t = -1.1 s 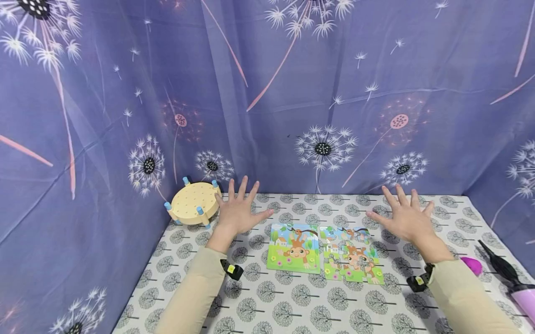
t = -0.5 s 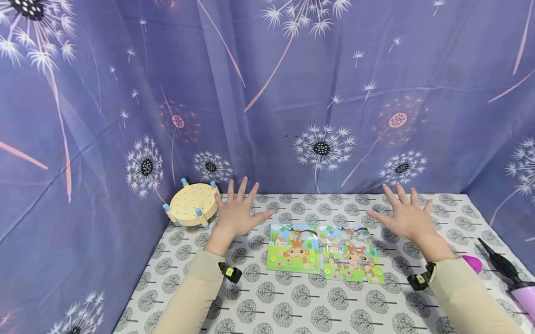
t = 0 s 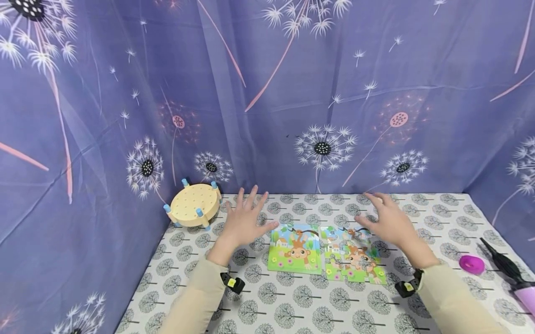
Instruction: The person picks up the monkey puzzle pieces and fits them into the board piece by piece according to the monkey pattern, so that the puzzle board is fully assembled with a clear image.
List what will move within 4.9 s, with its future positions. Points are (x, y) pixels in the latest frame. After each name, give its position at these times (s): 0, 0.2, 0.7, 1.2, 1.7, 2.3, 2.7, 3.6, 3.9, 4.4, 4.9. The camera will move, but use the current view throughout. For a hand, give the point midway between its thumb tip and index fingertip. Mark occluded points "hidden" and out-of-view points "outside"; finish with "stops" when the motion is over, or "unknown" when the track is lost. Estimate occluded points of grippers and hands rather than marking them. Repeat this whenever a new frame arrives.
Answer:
sky and leaf corner puzzle piece: (329, 234) (329, 234) (329, 234) (329, 234) (328, 231) (323, 228) (300, 226) (281, 230) stops
left hand: (275, 207) (282, 219) (290, 244) (291, 253) unknown
right hand: (362, 205) (349, 215) (332, 233) (332, 234) (332, 232) (328, 225) (307, 223) (289, 230) (296, 227) (329, 224) (348, 230)

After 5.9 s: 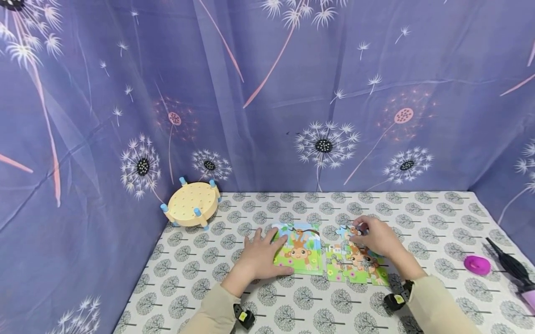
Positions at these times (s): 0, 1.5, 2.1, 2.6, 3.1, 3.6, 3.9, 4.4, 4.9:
monkey tail and branch puzzle piece: (346, 232) (344, 227) (313, 231) (298, 230) stops
right hand: (353, 233) (354, 228) (321, 230) (306, 231) (303, 229) (308, 228) (325, 224) (362, 228) (368, 234)

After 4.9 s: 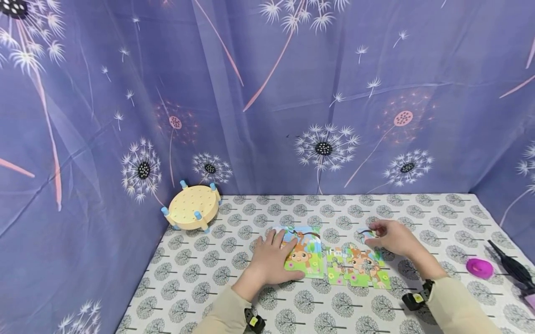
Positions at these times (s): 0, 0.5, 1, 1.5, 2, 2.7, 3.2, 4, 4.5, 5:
curved branch corner puzzle piece: (366, 236) (366, 236) (367, 236) (366, 233) (367, 234) (336, 235) (313, 236) stops
right hand: (369, 236) (369, 237) (370, 237) (370, 234) (374, 230) (343, 228) (321, 233) (320, 233) (335, 239) (339, 252)

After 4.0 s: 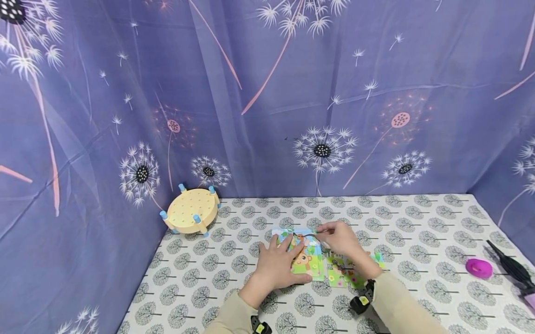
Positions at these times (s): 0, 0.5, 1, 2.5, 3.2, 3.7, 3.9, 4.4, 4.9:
little house puzzle piece: (333, 257) (333, 257) (333, 257) (335, 257) (336, 258) (313, 254) (299, 252) (285, 250) (283, 249)
left hand: (311, 259) (311, 259) (316, 260) (322, 259) (293, 257) (286, 256) stops
right hand: (320, 235) (335, 241) (339, 254) (341, 256) (344, 256) (322, 251) (307, 251) (292, 249) (291, 250)

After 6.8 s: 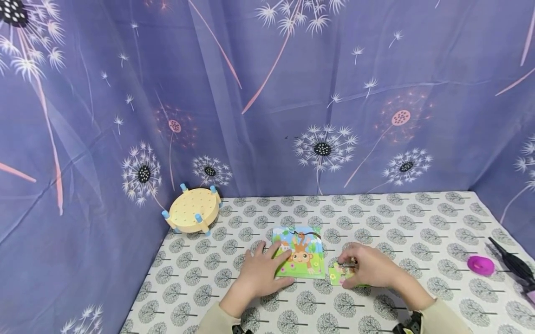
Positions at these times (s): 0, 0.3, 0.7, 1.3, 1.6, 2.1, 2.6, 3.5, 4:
grass and flowers corner puzzle piece: (338, 276) (338, 276) (337, 276) (334, 274) (323, 263) (304, 250) (299, 247) (321, 258) (337, 270)
right hand: (343, 277) (345, 281) (343, 280) (340, 271) (330, 258) (311, 246) (305, 244) (327, 252) (343, 266)

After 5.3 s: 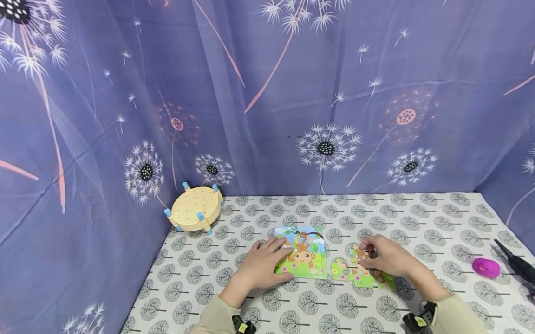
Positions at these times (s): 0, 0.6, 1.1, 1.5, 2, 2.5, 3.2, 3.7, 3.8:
monkey face puzzle piece: (359, 254) (359, 254) (358, 254) (356, 253) (354, 253) (323, 249) (302, 246) stops
right hand: (363, 259) (362, 259) (363, 262) (361, 259) (357, 245) (328, 241) (307, 244) stops

